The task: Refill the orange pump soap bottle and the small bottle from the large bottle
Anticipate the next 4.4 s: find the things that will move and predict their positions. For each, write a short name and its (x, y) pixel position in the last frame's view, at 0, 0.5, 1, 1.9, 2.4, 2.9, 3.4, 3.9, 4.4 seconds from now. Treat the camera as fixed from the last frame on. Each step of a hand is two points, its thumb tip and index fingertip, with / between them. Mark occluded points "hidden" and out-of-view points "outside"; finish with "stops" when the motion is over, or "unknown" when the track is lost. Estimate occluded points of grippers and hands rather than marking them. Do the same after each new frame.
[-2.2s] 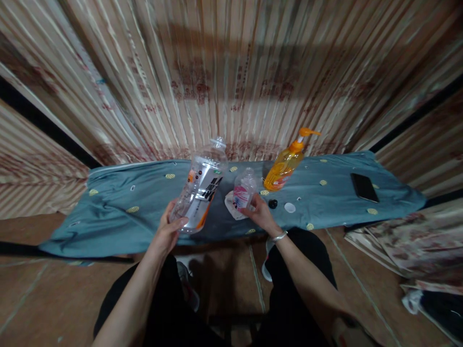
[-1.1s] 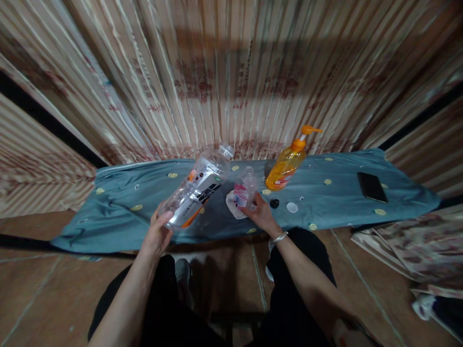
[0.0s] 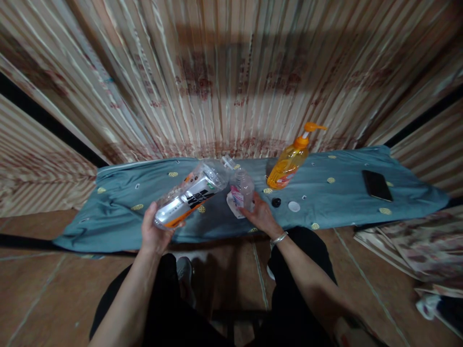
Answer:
large clear bottle with silver and orange label: (190, 196) (186, 199) (183, 199) (178, 200) (175, 199) (174, 198) (173, 197) (170, 196) (169, 198)
left hand: (158, 200)/(173, 197) (151, 202)/(170, 195) (144, 205)/(155, 195) (137, 211)/(143, 190) (142, 214)/(138, 192) (137, 213)/(137, 195) (136, 213)/(133, 188) (158, 217)/(127, 186) (157, 218)/(127, 186)

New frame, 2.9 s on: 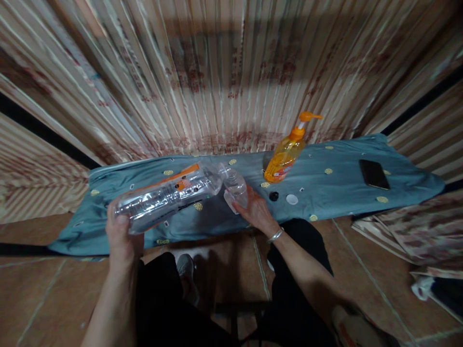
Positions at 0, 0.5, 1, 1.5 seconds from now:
left hand: (128, 215)/(129, 196) (126, 215)/(124, 189) (151, 218)/(118, 187) (150, 219)/(117, 187)

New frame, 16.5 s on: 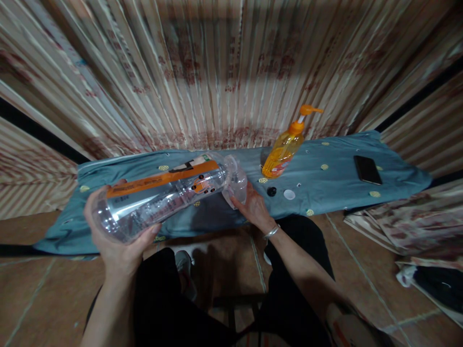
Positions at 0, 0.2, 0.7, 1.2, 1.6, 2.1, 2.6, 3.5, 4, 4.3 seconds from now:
left hand: (165, 225)/(112, 187) (166, 225)/(113, 186) (167, 224)/(113, 187) (165, 222)/(109, 186) (163, 222)/(105, 187) (162, 222)/(104, 187) (161, 219)/(101, 184) (162, 222)/(99, 186) (162, 222)/(102, 185) (163, 222)/(103, 186)

